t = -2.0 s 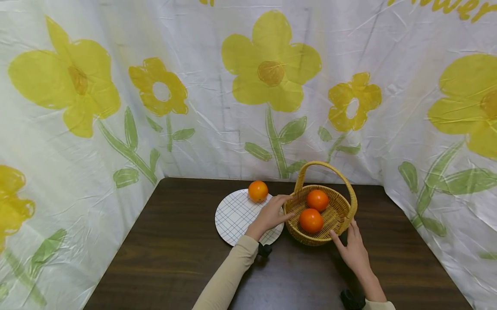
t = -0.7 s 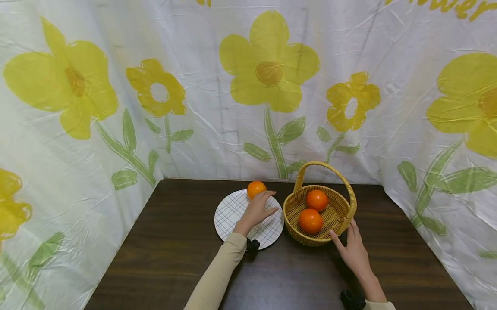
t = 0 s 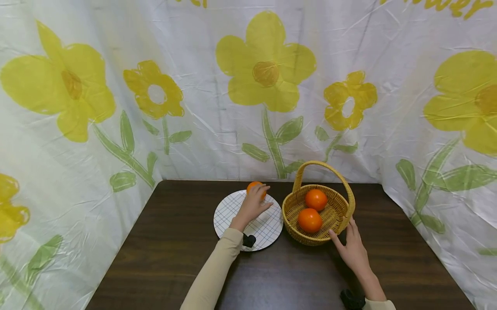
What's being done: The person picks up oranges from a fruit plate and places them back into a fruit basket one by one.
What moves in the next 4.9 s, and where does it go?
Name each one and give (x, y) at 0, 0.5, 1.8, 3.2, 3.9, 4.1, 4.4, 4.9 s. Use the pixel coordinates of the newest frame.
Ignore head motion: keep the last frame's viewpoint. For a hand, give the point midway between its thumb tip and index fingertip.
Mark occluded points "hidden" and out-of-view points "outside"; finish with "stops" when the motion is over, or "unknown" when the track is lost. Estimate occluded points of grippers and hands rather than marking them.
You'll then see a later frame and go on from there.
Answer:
light orange fruit: (256, 190) (257, 191) (257, 192) (258, 193) (262, 192) (265, 192) (269, 192) (273, 194)
left hand: (268, 195) (261, 191) (256, 189) (256, 191) (261, 190) (263, 190) (267, 190) (273, 192)

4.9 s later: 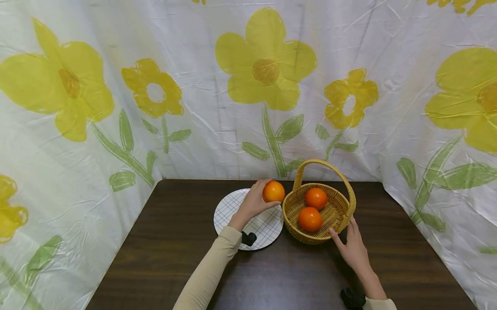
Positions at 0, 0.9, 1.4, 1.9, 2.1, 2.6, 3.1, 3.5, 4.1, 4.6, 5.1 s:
light orange fruit: (273, 193) (283, 196) (289, 199) (292, 203) (293, 203) (295, 204) (296, 205) (296, 204) (298, 210) stops
dark orange fruit: (310, 220) (310, 220) (310, 220) (310, 220) (310, 220) (310, 220) (312, 220) (312, 219) (318, 216) (319, 216) (322, 217)
left hand: (273, 191) (283, 195) (289, 199) (292, 202) (292, 202) (295, 203) (296, 203) (296, 203) (298, 208) stops

